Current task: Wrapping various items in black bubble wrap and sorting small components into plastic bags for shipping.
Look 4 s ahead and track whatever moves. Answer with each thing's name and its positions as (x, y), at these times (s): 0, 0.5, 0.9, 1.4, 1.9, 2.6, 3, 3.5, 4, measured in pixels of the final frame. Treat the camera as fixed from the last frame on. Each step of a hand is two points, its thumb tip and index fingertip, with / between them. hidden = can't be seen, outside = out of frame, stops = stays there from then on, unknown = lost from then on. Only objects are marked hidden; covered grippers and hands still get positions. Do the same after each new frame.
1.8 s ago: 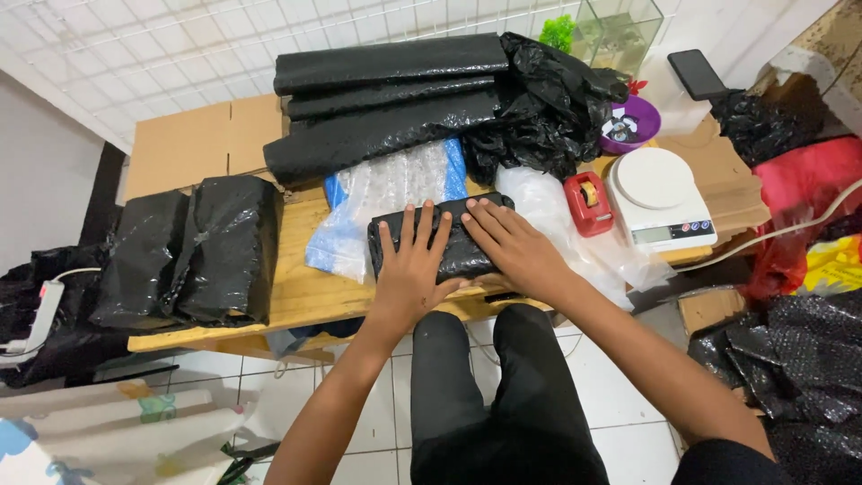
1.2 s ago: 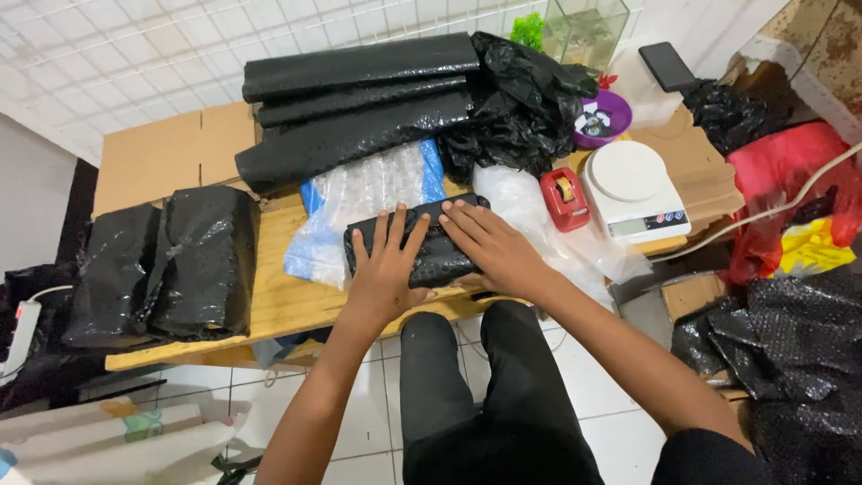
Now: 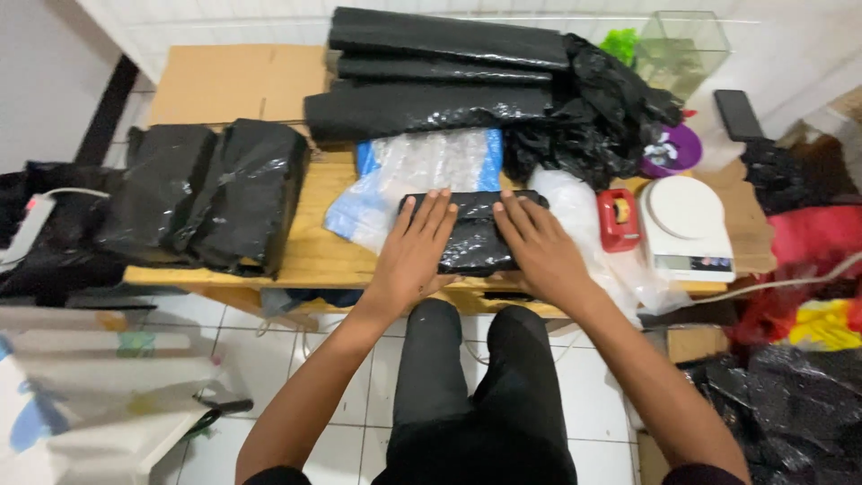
left hand: (457, 278)/(456, 206) (467, 278)/(477, 215) (475, 277)/(481, 220) (471, 273)/(480, 221) stops
right hand: (501, 277)/(495, 208) (501, 280)/(499, 213) (571, 245)/(577, 210) (636, 232)/(642, 228) (632, 230)/(634, 229) (644, 230)/(641, 230) (641, 227)/(642, 229) (639, 228)/(636, 232) (643, 230)/(637, 235)

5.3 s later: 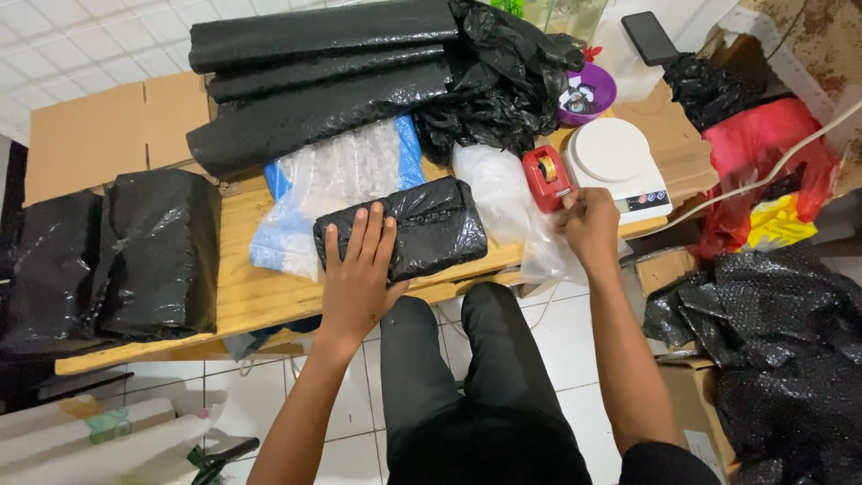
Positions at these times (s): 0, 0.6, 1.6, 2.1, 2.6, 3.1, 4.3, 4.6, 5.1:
piece of clear tape: (564, 195) (560, 200) (435, 221) hidden hidden hidden hidden hidden hidden
left hand: (409, 274)/(397, 219) (408, 274)/(395, 220) (406, 276)/(392, 222) (409, 256)/(385, 212) (405, 239)/(388, 209) (397, 216)/(391, 210) (410, 245)/(395, 221) (407, 248)/(394, 221) (424, 276)/(389, 222)
right hand: (566, 197)/(569, 201) (556, 199)/(558, 199) (429, 223)/(424, 215) (427, 220)/(413, 176) (437, 206)/(430, 196) (432, 197)/(436, 194) (451, 208)/(452, 206) (451, 203)/(434, 183) (446, 202)/(437, 189)

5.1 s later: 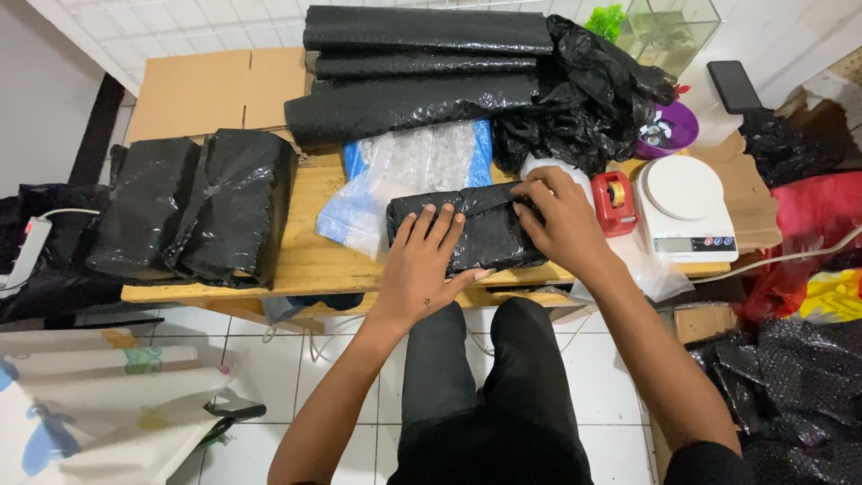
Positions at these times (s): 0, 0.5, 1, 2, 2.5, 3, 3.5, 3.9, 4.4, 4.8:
black bubble-wrapped package: (466, 230) (465, 234) (463, 236) (462, 235) (464, 233) (465, 233) (467, 231) (464, 231) (458, 233) (403, 223)
left hand: (485, 272)/(462, 215) (464, 247)/(460, 218) (461, 250)/(457, 222) (461, 249)/(462, 222) (466, 249)/(463, 219) (479, 254)/(463, 222) (480, 257)/(462, 222) (475, 263)/(457, 212) (429, 287)/(428, 217) (402, 277)/(364, 228)
right hand: (517, 208)/(513, 193) (476, 224)/(481, 196) (472, 220)/(483, 195) (477, 209)/(484, 199) (488, 219)/(475, 216) (487, 224)/(475, 221) (485, 227)/(479, 224) (485, 237)/(479, 225) (500, 275)/(487, 216) (465, 240)/(427, 191)

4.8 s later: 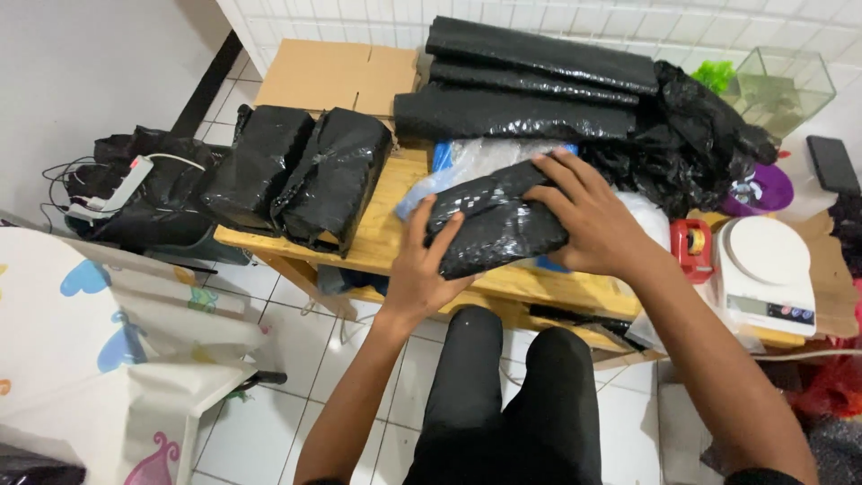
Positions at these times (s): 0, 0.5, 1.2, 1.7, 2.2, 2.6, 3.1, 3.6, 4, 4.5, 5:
black bubble-wrapped package: (496, 218) (398, 193) (396, 189) (392, 183) (393, 180) (392, 181) (385, 183) (379, 185) (388, 189) stops
blue-edged bag of small parts: (485, 159) (485, 159) (501, 205) (504, 203) (505, 209) (508, 207) (508, 209) (496, 208) (508, 199) stops
left hand: (481, 269)/(463, 214) (400, 243)/(365, 208) (405, 243)/(364, 208) (409, 233)/(366, 199) (414, 223)/(368, 195) (406, 229)/(368, 199) (405, 227)/(362, 200) (413, 226)/(368, 198) (506, 256)/(506, 244) (672, 322)/(673, 310) (711, 344)/(714, 332)
right hand: (548, 247)/(527, 193) (455, 191)/(430, 149) (438, 216)/(451, 190) (485, 201)/(476, 193) (428, 227)/(435, 209) (438, 205)/(447, 177) (445, 213)/(451, 185) (431, 273)/(426, 242) (486, 298)/(488, 299) (743, 259)/(761, 238) (694, 251)/(731, 224)

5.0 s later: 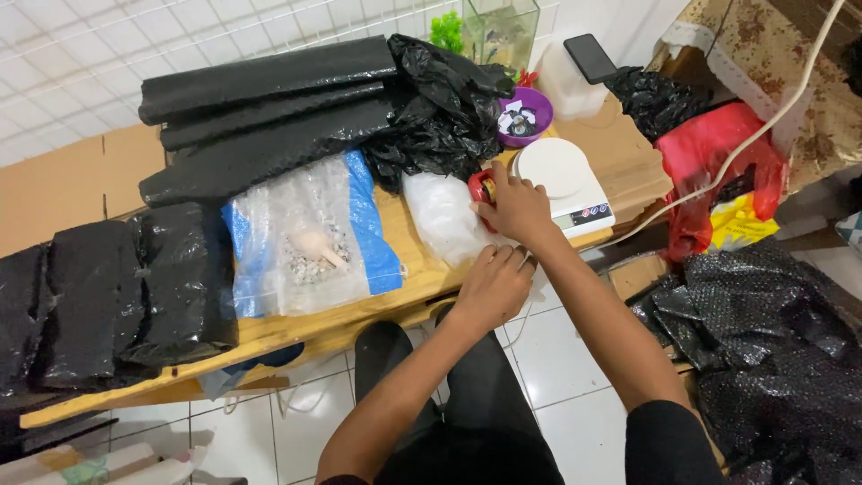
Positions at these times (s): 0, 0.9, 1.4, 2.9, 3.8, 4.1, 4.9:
red tape dispenser: (485, 197) (485, 202) (492, 160) (475, 219) stops
clear plastic bag: (519, 251) (525, 257) (493, 257) (318, 285) (328, 290) (318, 291) (325, 241)
left hand: (526, 282)/(524, 271) (526, 263)/(532, 264) (478, 222)/(485, 214) (273, 254)/(257, 271) (233, 275)/(225, 261) (215, 276)/(206, 262) (295, 287)/(275, 268)
right hand: (476, 208)/(495, 169) (481, 210)/(484, 171) (474, 164)/(497, 131) (358, 285)/(351, 280) (376, 265)/(365, 249) (376, 286)/(362, 260) (384, 209)/(392, 222)

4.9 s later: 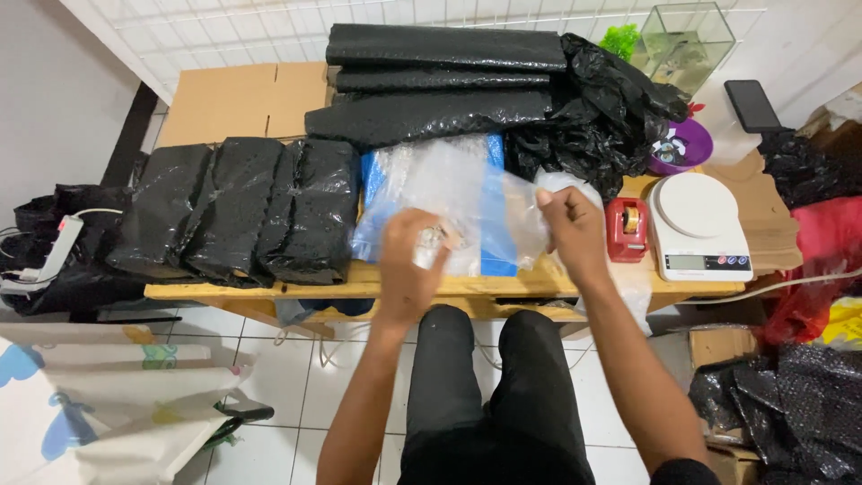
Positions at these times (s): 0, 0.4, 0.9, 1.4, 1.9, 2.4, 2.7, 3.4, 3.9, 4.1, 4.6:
clear plastic bag: (471, 209) (456, 207) (458, 207) (459, 212) (450, 216) (463, 219) (470, 223) (472, 223) (466, 218) (454, 218) (449, 219)
left hand: (447, 241)/(438, 217) (507, 269)/(499, 244) (489, 249)/(497, 246) (466, 239)/(474, 239) (492, 262)/(485, 236) (463, 235)/(471, 253) (457, 227)/(467, 252) (463, 241)/(466, 229) (449, 254)/(459, 247) (441, 251)/(457, 241) (461, 256)/(451, 240)
right hand: (543, 195)/(543, 209) (509, 211)/(505, 229) (498, 238)/(501, 245) (508, 250)/(522, 256) (509, 235)/(506, 214) (497, 236)/(498, 253) (499, 233)/(505, 255) (504, 227)/(501, 248) (472, 266)/(473, 240) (499, 248)/(489, 224) (491, 240)/(490, 233)

